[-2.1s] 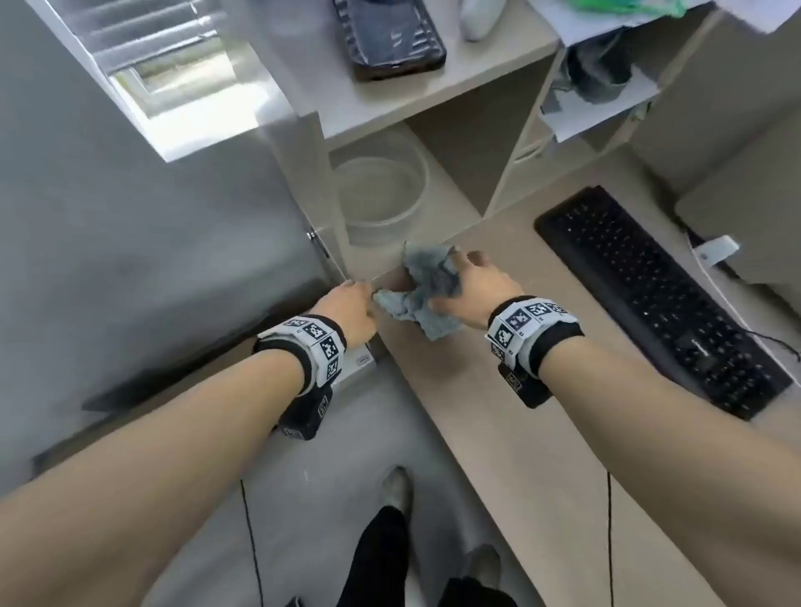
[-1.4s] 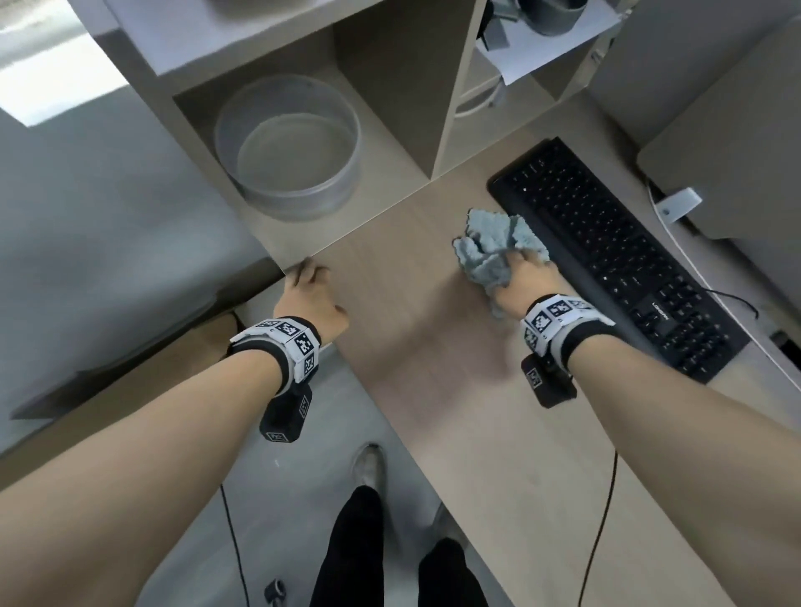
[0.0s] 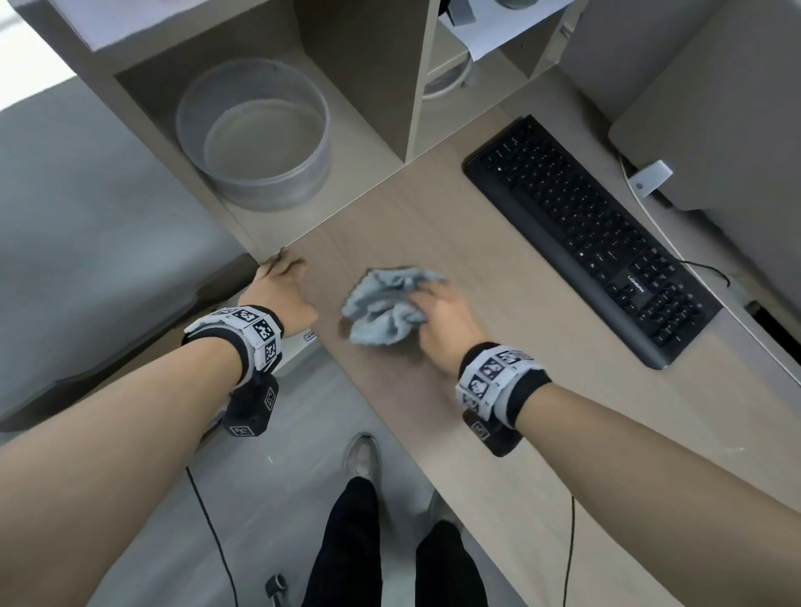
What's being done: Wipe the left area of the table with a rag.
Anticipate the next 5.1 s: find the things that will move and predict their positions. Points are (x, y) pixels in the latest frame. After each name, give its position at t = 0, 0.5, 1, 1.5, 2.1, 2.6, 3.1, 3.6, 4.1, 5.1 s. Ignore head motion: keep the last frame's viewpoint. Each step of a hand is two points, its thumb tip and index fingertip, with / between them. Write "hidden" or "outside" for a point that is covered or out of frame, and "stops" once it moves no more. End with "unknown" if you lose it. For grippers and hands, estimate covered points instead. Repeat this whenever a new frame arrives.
light blue rag: (386, 305) (333, 350) (403, 204) (420, 216) (311, 244) (479, 250) (508, 314) (384, 389) (514, 272) (510, 326)
left hand: (302, 307)/(301, 257) (305, 308)/(300, 257) (294, 316)/(300, 260) (300, 320)/(303, 263) (267, 331)/(271, 279) (313, 339)/(305, 300) (342, 364)/(343, 326) (337, 377)/(343, 341) (342, 373)/(344, 330) (351, 376)/(343, 335)
right hand: (430, 325)/(408, 297) (369, 372)/(343, 358) (411, 238)/(404, 207) (431, 248)/(423, 220) (327, 278)/(313, 250) (478, 281)/(494, 259) (509, 355)/(513, 330) (420, 440)/(396, 402) (516, 315)/(511, 282) (514, 370)/(512, 337)

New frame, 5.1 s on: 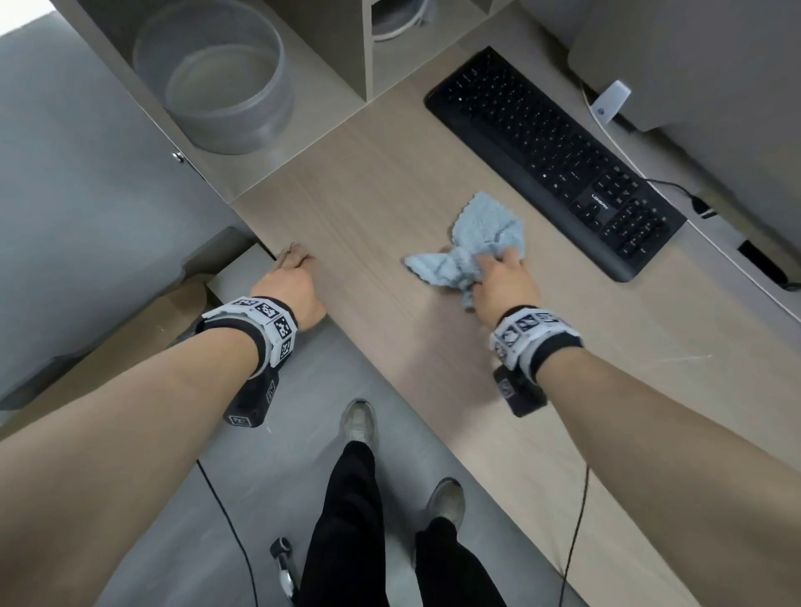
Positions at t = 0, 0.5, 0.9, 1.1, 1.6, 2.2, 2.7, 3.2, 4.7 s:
light blue rag: (474, 248) (509, 338) (457, 366) (475, 378) (432, 393) (556, 327) (576, 283) (679, 336) (752, 400)
left hand: (321, 304)/(313, 268) (368, 378)/(377, 329) (380, 380)/(377, 342) (376, 381)/(378, 341) (373, 378)/(378, 342) (393, 327)/(400, 294) (422, 289)/(433, 253) (514, 303)/(539, 263) (535, 327)/(567, 289)
right hand: (480, 290)/(478, 261) (518, 373)/(523, 341) (466, 408)/(464, 371) (490, 417)/(493, 377) (448, 428)/(451, 388) (545, 377)/(565, 314) (548, 319)/(561, 284) (625, 363)/(660, 336) (701, 429)/(739, 399)

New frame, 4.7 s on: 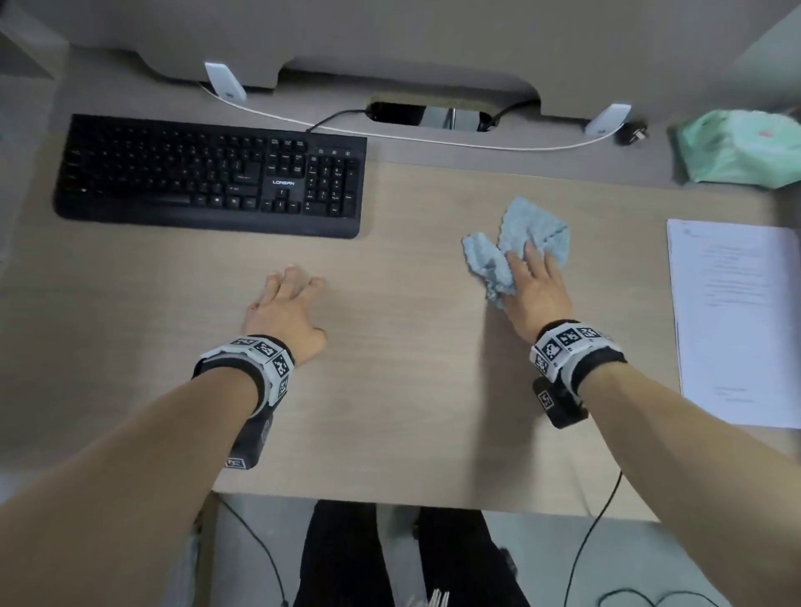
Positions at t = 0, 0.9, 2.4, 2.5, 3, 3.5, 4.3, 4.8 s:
light blue rag: (518, 247) (346, 368) (542, 448) (515, 433) (539, 391) (626, 285) (613, 285) (597, 311)
left hand: (312, 336)/(319, 277) (270, 354)/(288, 314) (332, 401)/(341, 378) (344, 388)/(349, 366) (437, 347)/(455, 310) (495, 280)/(499, 236) (485, 283)/(501, 236) (482, 279)/(498, 235)
right hand: (504, 298)/(512, 252) (339, 437)/(339, 374) (508, 488)/(541, 449) (473, 477)/(508, 432) (515, 441)/(535, 392) (597, 334)/(620, 290) (595, 336)/(615, 289) (571, 361)/(598, 317)

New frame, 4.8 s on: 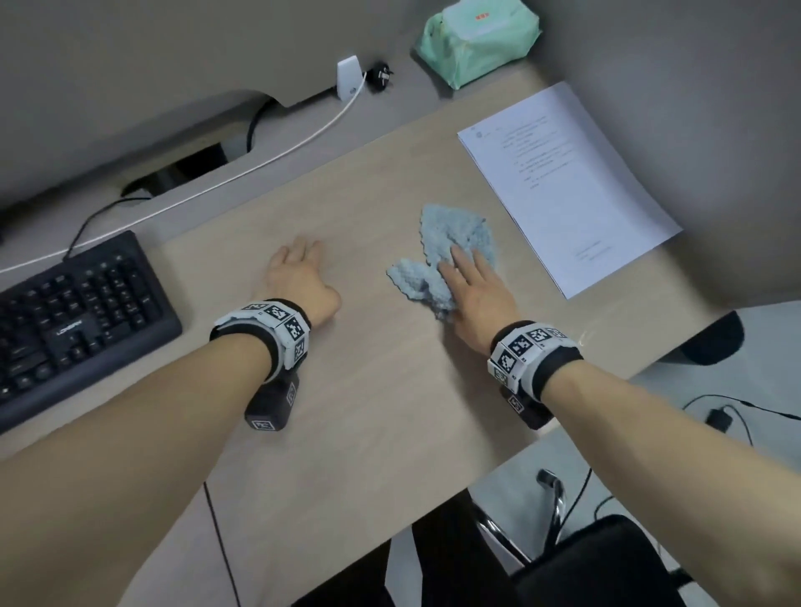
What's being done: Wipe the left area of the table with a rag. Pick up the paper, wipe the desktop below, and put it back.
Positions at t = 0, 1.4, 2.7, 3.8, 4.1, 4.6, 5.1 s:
light blue rag: (443, 254) (395, 332) (608, 316) (713, 320) (641, 284) (588, 334) (569, 332)
left hand: (325, 294)/(318, 242) (280, 369)/(288, 322) (429, 329)/(448, 285) (476, 300)/(483, 287) (476, 305)/(484, 284) (477, 309)/(483, 283) (528, 260)/(517, 249)
right hand: (451, 310)/(448, 259) (412, 401)/(406, 352) (587, 364)/(601, 319) (673, 347)/(703, 323) (625, 324)/(633, 296) (539, 339)/(567, 327) (653, 243)/(657, 260)

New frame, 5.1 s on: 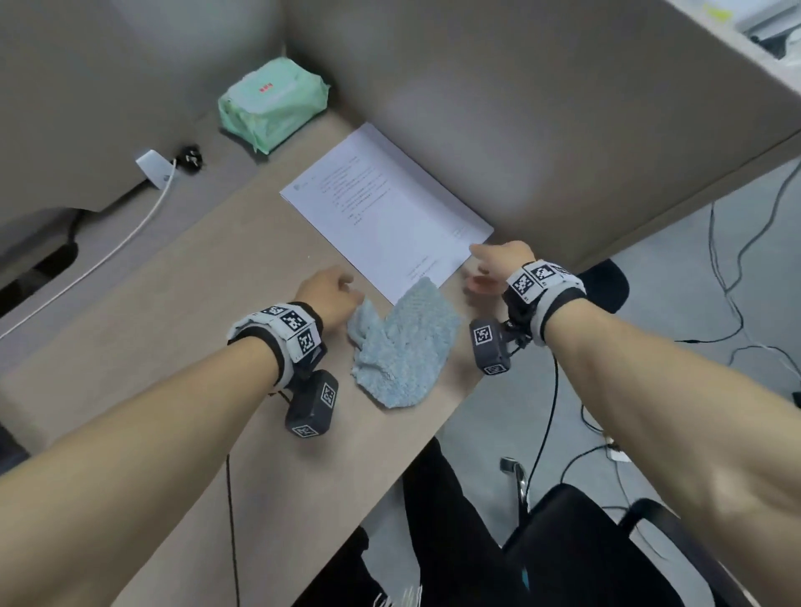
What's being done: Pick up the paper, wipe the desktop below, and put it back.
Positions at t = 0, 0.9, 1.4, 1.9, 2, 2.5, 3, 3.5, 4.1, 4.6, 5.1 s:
light blue rag: (404, 344) (404, 344) (404, 344) (404, 344) (404, 344) (391, 349) (283, 318) (267, 276) (273, 213) (312, 224) (328, 284)
stack of white printed paper: (386, 210) (346, 197) (181, 316) (158, 380) (155, 385) (129, 379) stops
left hand: (359, 295)/(353, 286) (331, 244)/(331, 263) unknown
right hand: (463, 251)/(478, 262) (410, 201)/(415, 199) (274, 313)/(290, 293) (276, 380)/(285, 374) (317, 359)/(323, 344) (366, 375)/(385, 356) (318, 359)/(295, 324) (310, 324)/(281, 282) (304, 261)/(285, 229) (338, 274)/(325, 238) (328, 335)/(337, 293)

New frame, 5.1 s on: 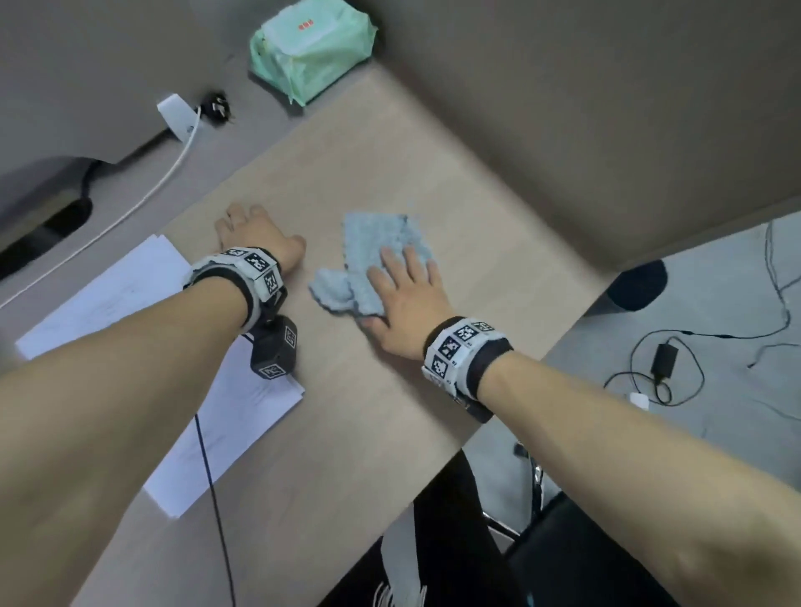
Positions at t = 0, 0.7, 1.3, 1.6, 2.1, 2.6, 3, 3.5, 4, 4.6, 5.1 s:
light blue rag: (373, 260) (523, 309) (525, 192) (442, 93) (386, 41) outside outside (234, 6) (229, 33) (282, 109) (392, 38)
green wet wipes pack: (313, 44) (313, 44) (313, 44) (313, 44) (313, 44) (316, 38) (306, 58) (209, 171) (203, 182) (207, 172) (301, 105)
left hand: (297, 241)/(254, 216) (365, 288)/(331, 239) (371, 291)/(333, 242) (370, 292)/(332, 240) (331, 182)/(295, 163) (324, 87)/(267, 28) (303, 90)/(262, 63) (198, 207)/(145, 176) (188, 220)/(144, 182) (202, 201)/(154, 169) (293, 132)/(255, 99)
right hand: (368, 316)/(377, 271) (495, 328)/(516, 290) (487, 248)/(508, 211) (415, 185)/(425, 146) (396, 156)/(397, 132) (372, 124)/(371, 83) (387, 117)/(382, 86) (292, 144)/(271, 114) (302, 160)/(274, 116) (360, 219)/(317, 188) (428, 172)/(406, 133)

